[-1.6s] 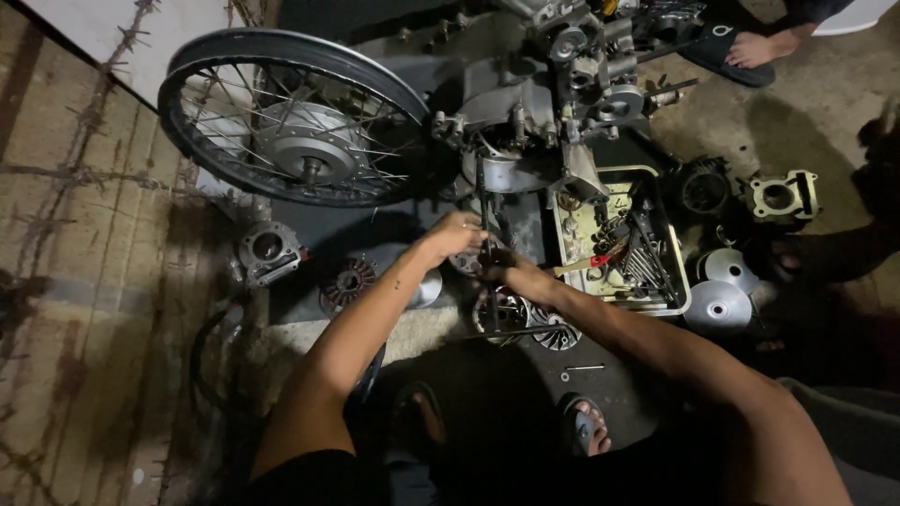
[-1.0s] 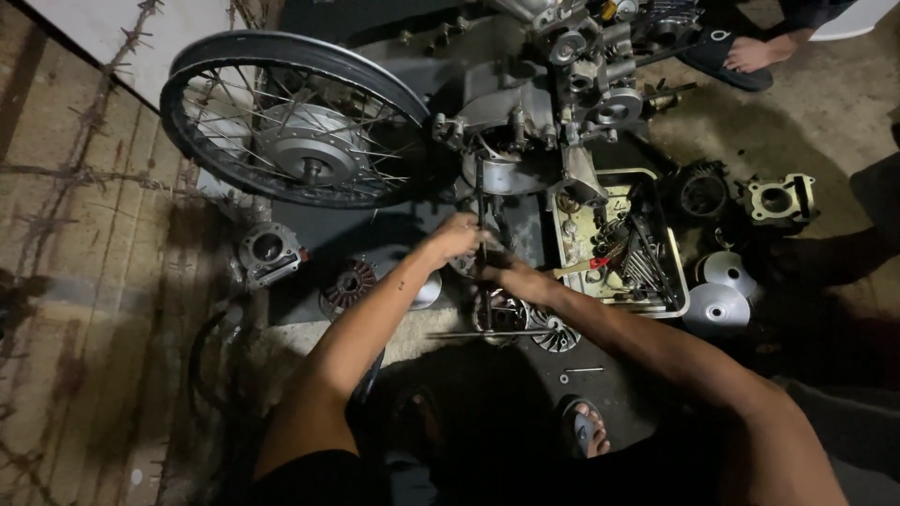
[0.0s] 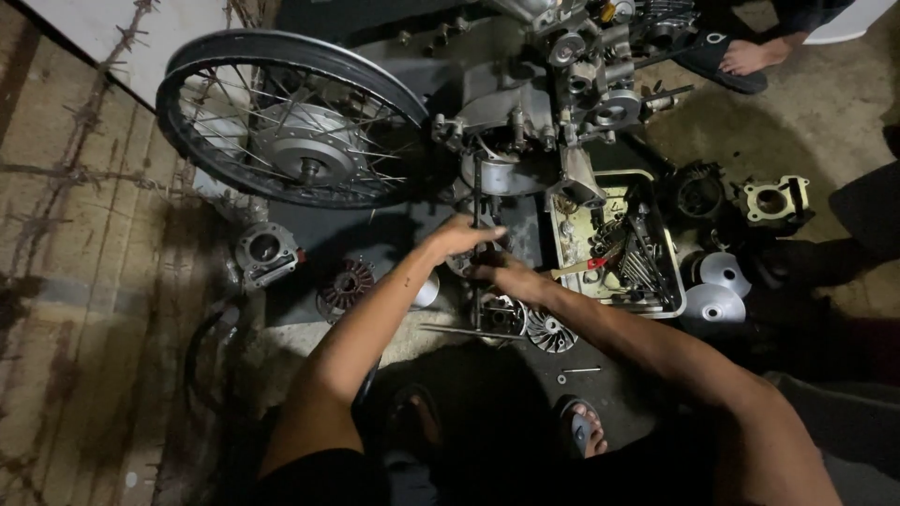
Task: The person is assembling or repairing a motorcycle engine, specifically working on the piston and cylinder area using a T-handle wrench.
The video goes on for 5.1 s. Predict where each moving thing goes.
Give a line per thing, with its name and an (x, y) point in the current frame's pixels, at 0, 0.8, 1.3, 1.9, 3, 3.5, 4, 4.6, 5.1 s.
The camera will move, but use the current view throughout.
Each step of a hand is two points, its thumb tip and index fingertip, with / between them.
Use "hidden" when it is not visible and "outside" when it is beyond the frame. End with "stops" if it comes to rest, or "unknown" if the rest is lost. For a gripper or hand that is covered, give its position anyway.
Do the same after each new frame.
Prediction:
left hand: (500, 230)/(474, 224) (491, 232)/(470, 223) (488, 234)/(473, 226) (487, 236)/(470, 233) (478, 227)/(464, 221) (476, 221)/(461, 216) (490, 228)/(467, 215) (484, 225)/(463, 213) (484, 225)/(460, 214)

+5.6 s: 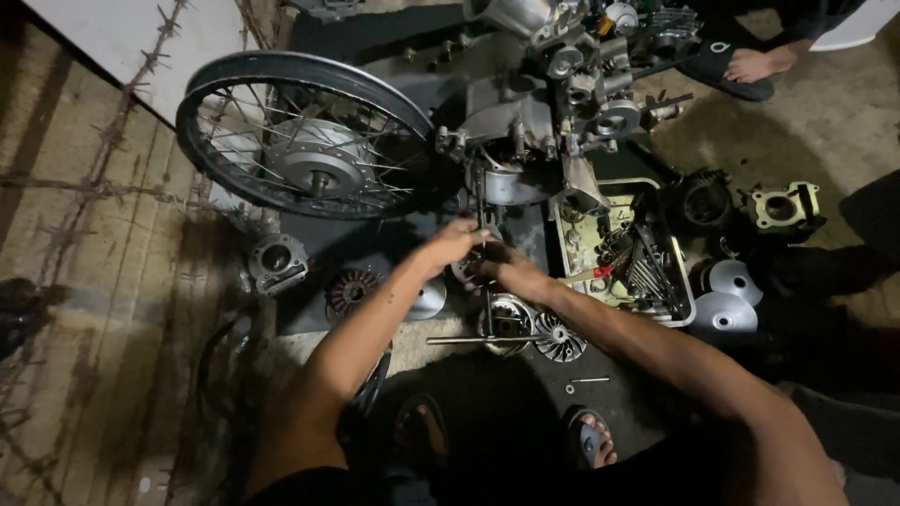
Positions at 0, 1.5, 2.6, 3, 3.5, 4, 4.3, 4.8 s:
left hand: (490, 232)/(477, 227) (495, 229)/(484, 225) (499, 225)/(484, 219) (513, 229)/(491, 223) (511, 229)/(493, 222) (498, 232)/(483, 224) (486, 230)/(471, 218) (489, 226)/(469, 217)
right hand: (472, 267)/(470, 250) (473, 266)/(478, 259) (449, 258)/(464, 252) (468, 280)/(470, 270) (469, 274)/(472, 266) (467, 271)/(469, 263) (455, 278)/(460, 270) (465, 273)/(465, 256)

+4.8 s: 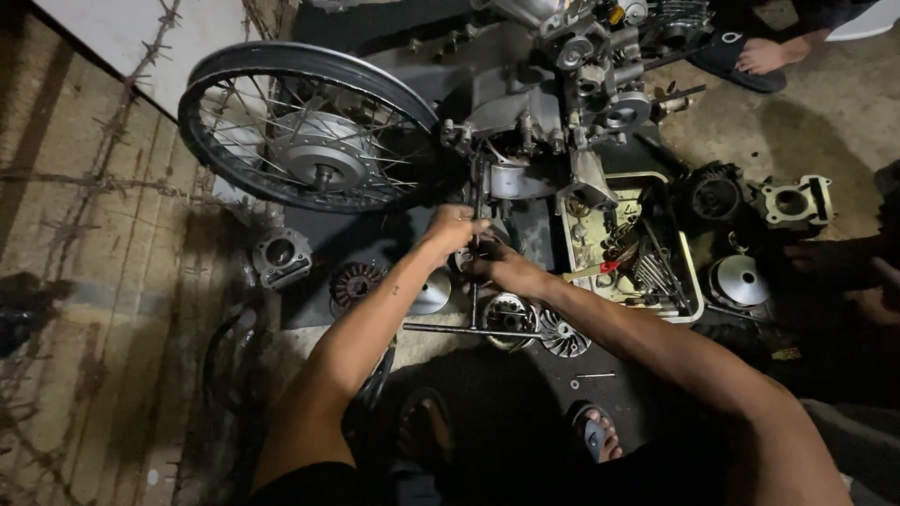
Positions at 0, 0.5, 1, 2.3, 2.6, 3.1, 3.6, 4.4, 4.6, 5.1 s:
metal T-handle socket wrench: (475, 249) (482, 258) (497, 256) (511, 234) (511, 233) (521, 230) (526, 231) (524, 228) (518, 229) (515, 230)
left hand: (487, 221)/(467, 212) (489, 228)/(476, 226) (504, 219)/(494, 217) (516, 157)/(494, 135) (511, 141)/(514, 132) (518, 138)/(525, 159) (513, 132)/(519, 145) (523, 154)/(513, 156) (530, 173)/(534, 167) (530, 182)/(509, 173)
right hand: (463, 268)/(463, 251) (470, 297)/(473, 277) (496, 276)/(494, 260) (511, 243)/(506, 229) (512, 243)/(507, 232) (514, 240)/(510, 225) (516, 240)/(512, 220) (523, 229)/(514, 218) (517, 232)/(509, 227) (503, 238)/(516, 226)

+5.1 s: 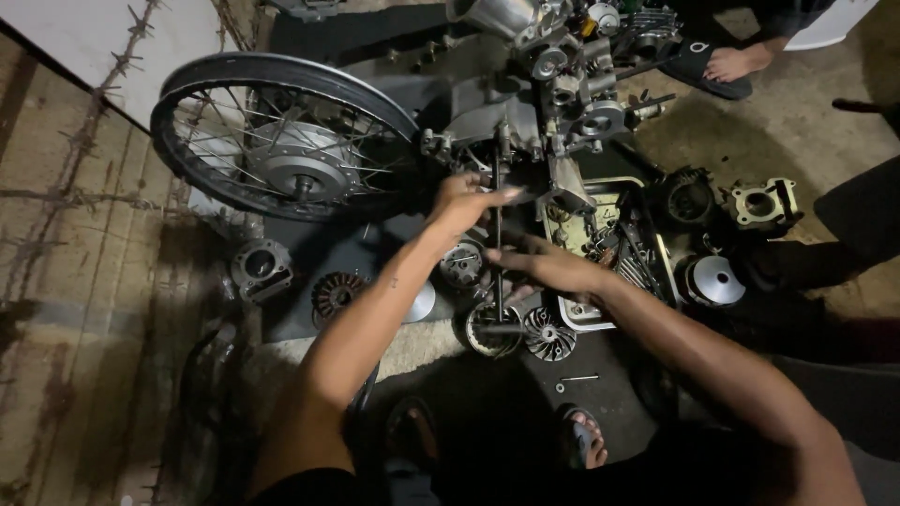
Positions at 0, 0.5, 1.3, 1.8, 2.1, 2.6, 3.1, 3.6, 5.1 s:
left hand: (514, 193)/(493, 184) (520, 217)/(507, 204) (525, 203)/(500, 193) (519, 208)/(494, 193) (514, 212)/(496, 186) (516, 206)/(504, 193) (508, 193)/(499, 188) (527, 181)/(492, 177) (513, 181)/(497, 175)
right hand: (488, 250)/(501, 236) (491, 252)/(491, 241) (488, 265)/(490, 254) (484, 259)/(487, 247) (483, 253)/(486, 239) (478, 244)/(484, 230) (490, 242)/(488, 228) (490, 252)/(492, 233) (488, 246)/(497, 222)

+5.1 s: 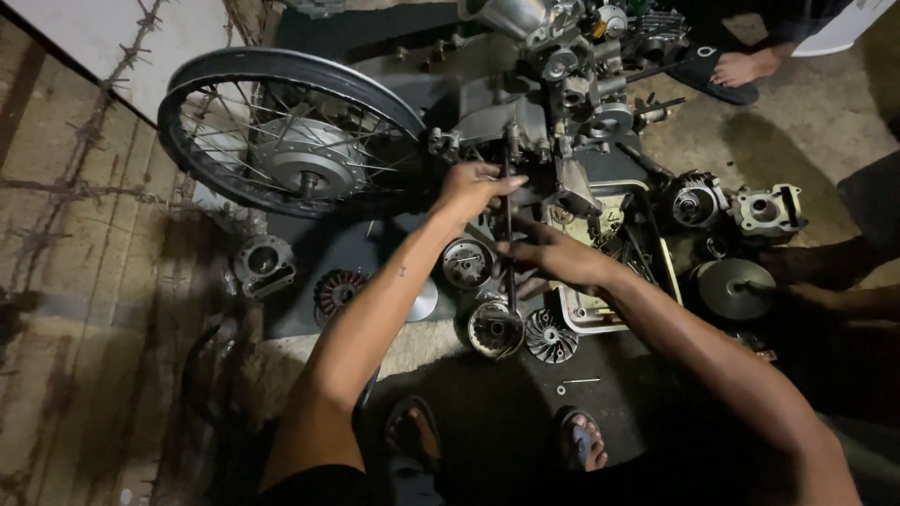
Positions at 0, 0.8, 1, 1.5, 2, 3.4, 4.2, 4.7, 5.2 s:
metal T-handle socket wrench: (509, 236) (504, 238) (499, 257) (477, 278) (474, 276) (472, 274) stops
left hand: (519, 182)/(503, 176) (516, 192)/(505, 184) (505, 205)/(487, 194) (480, 239)/(476, 229) (473, 233)/(468, 225) (493, 238)/(471, 229) (483, 238)/(467, 219) (482, 226)/(465, 213) (484, 219)/(464, 208)
right hand: (494, 246)/(502, 223) (500, 258)/(502, 232) (503, 282)/(503, 254) (481, 320)/(471, 298) (475, 315)/(466, 295) (463, 306)/(466, 281) (451, 289)/(452, 274) (453, 279)/(457, 274) (452, 267)/(458, 262)

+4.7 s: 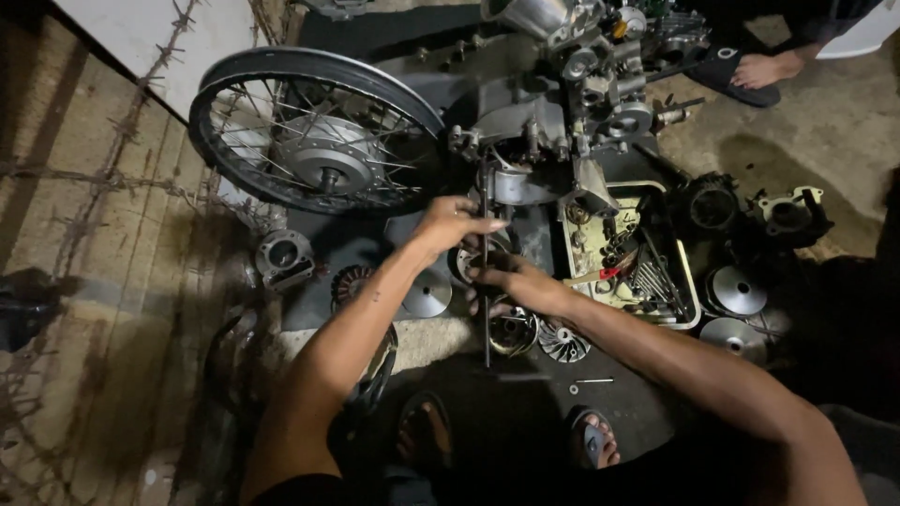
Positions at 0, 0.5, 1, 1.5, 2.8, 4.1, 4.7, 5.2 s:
metal T-handle socket wrench: (485, 267) (486, 266) (481, 265) (485, 268) (553, 277) (570, 273) stops
left hand: (497, 223)/(480, 211) (499, 217)/(479, 207) (499, 214)/(477, 202) (497, 207)/(475, 200) (574, 221)/(545, 203) (582, 231)/(558, 218) (577, 223)/(546, 212) (574, 243)/(562, 226)
right hand: (468, 275)/(471, 271) (467, 262)/(473, 259) (469, 268)/(475, 252) (470, 269)/(472, 257) (550, 303)/(542, 277) (564, 278)/(558, 265) (556, 314)/(566, 285) (555, 297)/(550, 289)

